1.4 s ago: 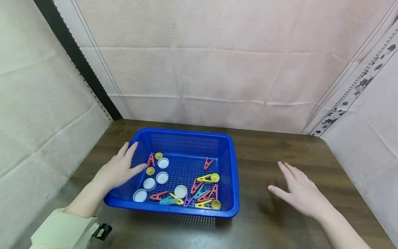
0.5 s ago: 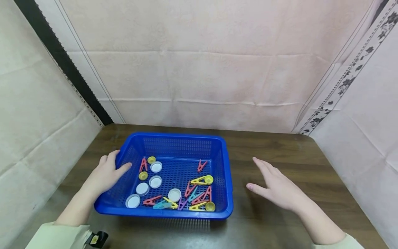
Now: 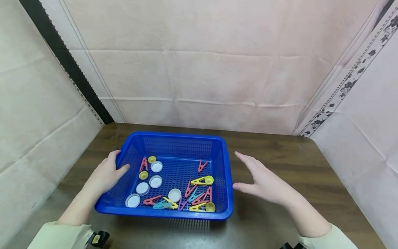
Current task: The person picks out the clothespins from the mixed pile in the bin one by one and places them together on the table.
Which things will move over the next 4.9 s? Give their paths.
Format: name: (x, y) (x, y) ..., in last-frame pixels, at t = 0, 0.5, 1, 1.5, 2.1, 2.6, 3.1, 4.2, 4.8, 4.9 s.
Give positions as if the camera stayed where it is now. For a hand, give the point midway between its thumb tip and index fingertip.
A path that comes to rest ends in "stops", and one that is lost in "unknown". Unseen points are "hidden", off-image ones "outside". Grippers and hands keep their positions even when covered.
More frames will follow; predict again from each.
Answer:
right hand: (232, 168) (213, 166) (198, 172) (185, 186) (185, 198) (183, 202) (186, 199) (189, 200) (190, 196) (190, 195)

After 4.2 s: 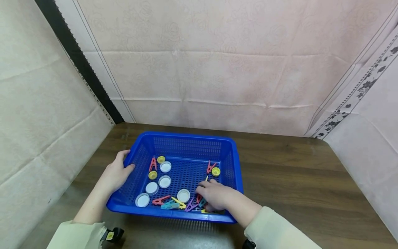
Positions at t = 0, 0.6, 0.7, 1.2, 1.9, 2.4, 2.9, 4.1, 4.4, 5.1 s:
red clothespin: (199, 199) (199, 198) (198, 198) (197, 195) (192, 185) (217, 162) (242, 151) (251, 163) stops
right hand: (198, 201) (199, 197) (199, 196) (196, 193) (192, 187) (217, 165) (241, 154) (248, 166) stops

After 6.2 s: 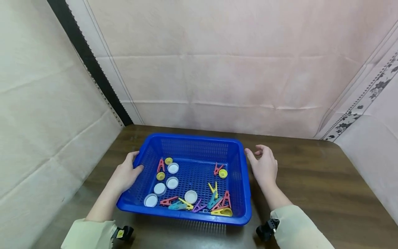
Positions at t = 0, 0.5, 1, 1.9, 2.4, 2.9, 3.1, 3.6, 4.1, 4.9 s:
right hand: (251, 148) (238, 149) (223, 158) (208, 174) (203, 180) (195, 191) (194, 195) (196, 201) (199, 209) (201, 212)

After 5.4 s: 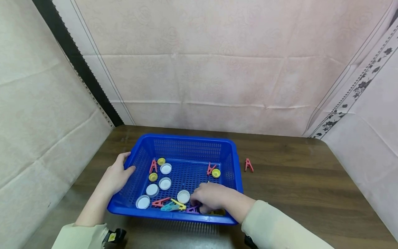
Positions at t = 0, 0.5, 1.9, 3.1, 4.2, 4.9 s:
purple clothespin: (193, 210) (193, 210) (204, 174) (251, 158) (262, 165) (262, 164)
right hand: (195, 210) (194, 210) (206, 177) (248, 162) (260, 167) (263, 164)

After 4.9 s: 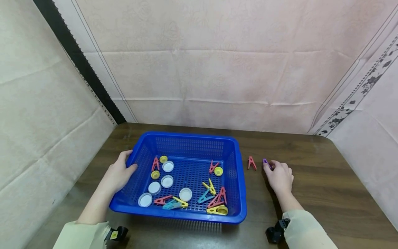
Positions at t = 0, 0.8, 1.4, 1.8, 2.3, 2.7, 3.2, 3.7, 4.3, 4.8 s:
red clothespin: (213, 167) (213, 167) (213, 167) (213, 167) (213, 167) (213, 167) (213, 167) (210, 169) (209, 177) (210, 181)
right hand: (266, 162) (240, 142) (223, 144) (209, 153) (203, 157) (200, 163) (204, 172) (206, 173) (208, 178) (209, 182)

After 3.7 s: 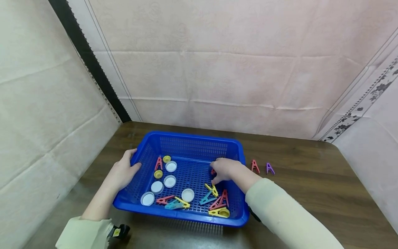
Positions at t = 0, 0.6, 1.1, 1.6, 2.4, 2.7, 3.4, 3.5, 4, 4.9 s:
red clothespin: (213, 171) (213, 179) (213, 182) (210, 183) (204, 171) (214, 162) (243, 152) (246, 151) (269, 150) (290, 164)
right hand: (209, 175) (211, 180) (212, 184) (208, 184) (203, 171) (213, 163) (244, 154) (247, 153) (270, 153) (290, 168)

